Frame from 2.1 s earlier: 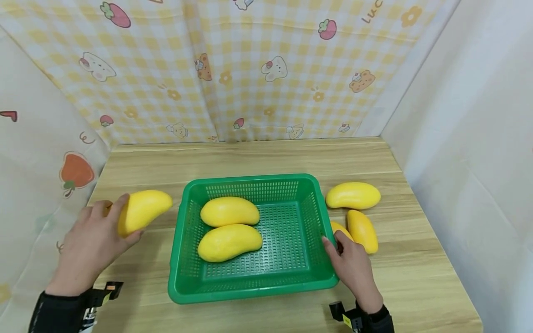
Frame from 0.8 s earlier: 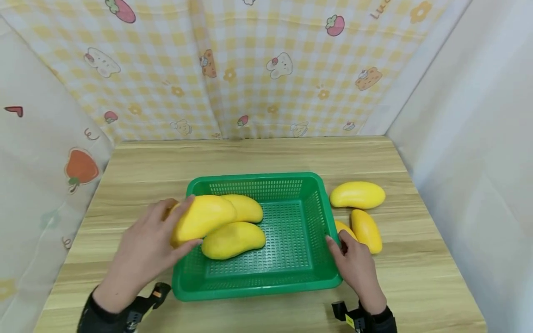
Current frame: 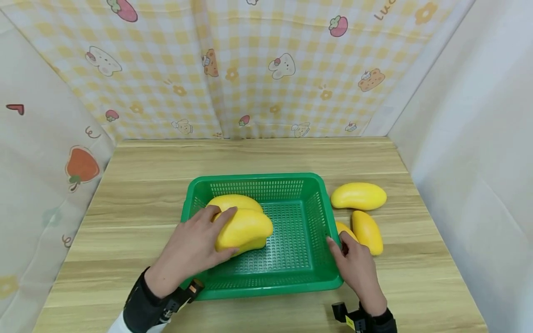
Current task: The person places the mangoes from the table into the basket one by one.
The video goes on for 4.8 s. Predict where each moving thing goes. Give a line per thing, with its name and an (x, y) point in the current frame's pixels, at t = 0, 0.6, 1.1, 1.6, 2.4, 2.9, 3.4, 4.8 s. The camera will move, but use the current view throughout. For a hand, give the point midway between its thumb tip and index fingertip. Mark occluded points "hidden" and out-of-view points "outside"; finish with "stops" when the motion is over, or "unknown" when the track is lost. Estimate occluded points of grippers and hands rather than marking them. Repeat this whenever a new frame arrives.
large yellow mango: (240, 229) (239, 254) (236, 262) (234, 266) stops
left hand: (234, 232) (233, 259) (231, 266) (234, 263) (237, 265) (237, 262) (196, 241) (189, 240)

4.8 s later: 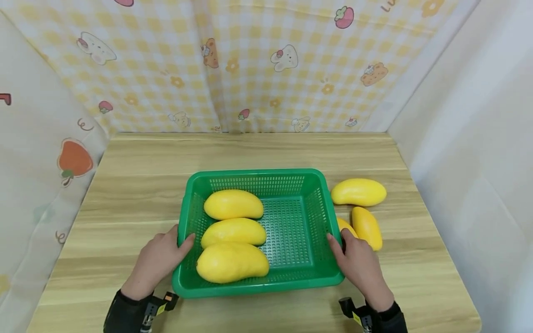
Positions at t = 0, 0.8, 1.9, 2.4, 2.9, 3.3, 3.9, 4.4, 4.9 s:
small orange-yellow mango: (346, 231) (346, 231) (345, 234) (357, 221) (358, 210) (347, 199) (314, 190) (290, 195) (279, 198)
right hand: (332, 243) (344, 230) (340, 232) (356, 221) (359, 210) (344, 198) (311, 191) (287, 195) (274, 199)

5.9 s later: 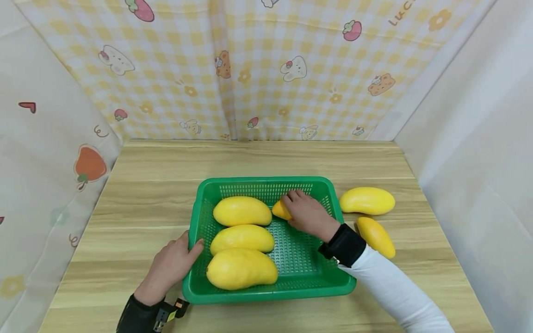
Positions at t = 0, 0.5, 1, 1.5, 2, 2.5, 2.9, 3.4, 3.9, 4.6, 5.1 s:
small orange-yellow mango: (376, 238) (376, 238) (376, 238) (376, 238) (376, 238) (376, 238) (376, 238) (371, 237) (371, 236) (371, 236) (372, 224)
right hand: (283, 212) (281, 212) (283, 211) (285, 212) (295, 207) (325, 203) (350, 211) (368, 224) (371, 232) (369, 235) (374, 228)

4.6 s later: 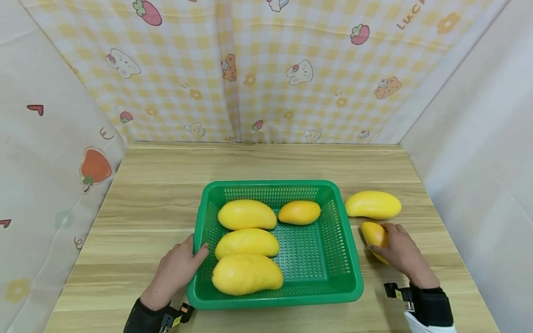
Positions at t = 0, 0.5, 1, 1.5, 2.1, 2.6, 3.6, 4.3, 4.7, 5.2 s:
small orange-yellow mango: (378, 241) (380, 230) (374, 216) (354, 209) (322, 215) (303, 225) (296, 238) stops
right hand: (375, 239) (380, 232) (373, 217) (352, 210) (319, 216) (300, 227) (291, 241) stops

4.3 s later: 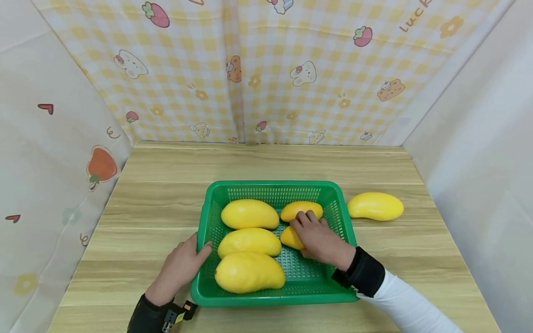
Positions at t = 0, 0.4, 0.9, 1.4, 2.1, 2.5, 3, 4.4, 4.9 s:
right hand: (292, 241) (294, 240) (295, 242) (321, 215) (370, 198) (376, 198) (376, 203) (373, 206) (371, 206)

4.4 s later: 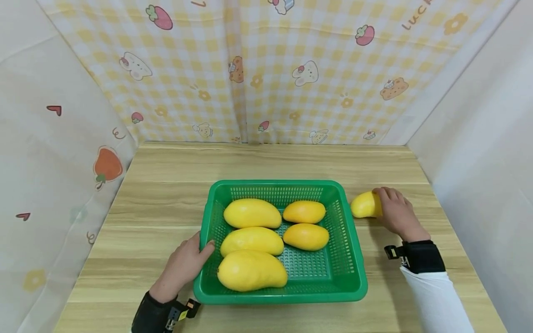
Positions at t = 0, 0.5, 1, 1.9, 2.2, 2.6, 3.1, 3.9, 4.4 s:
long yellow mango: (373, 204) (372, 204) (372, 204) (375, 195) (364, 199) (350, 206) (335, 217) (312, 241) (307, 250)
right hand: (376, 205) (374, 206) (374, 206) (380, 199) (369, 202) (353, 209) (337, 220) (314, 242) (307, 253)

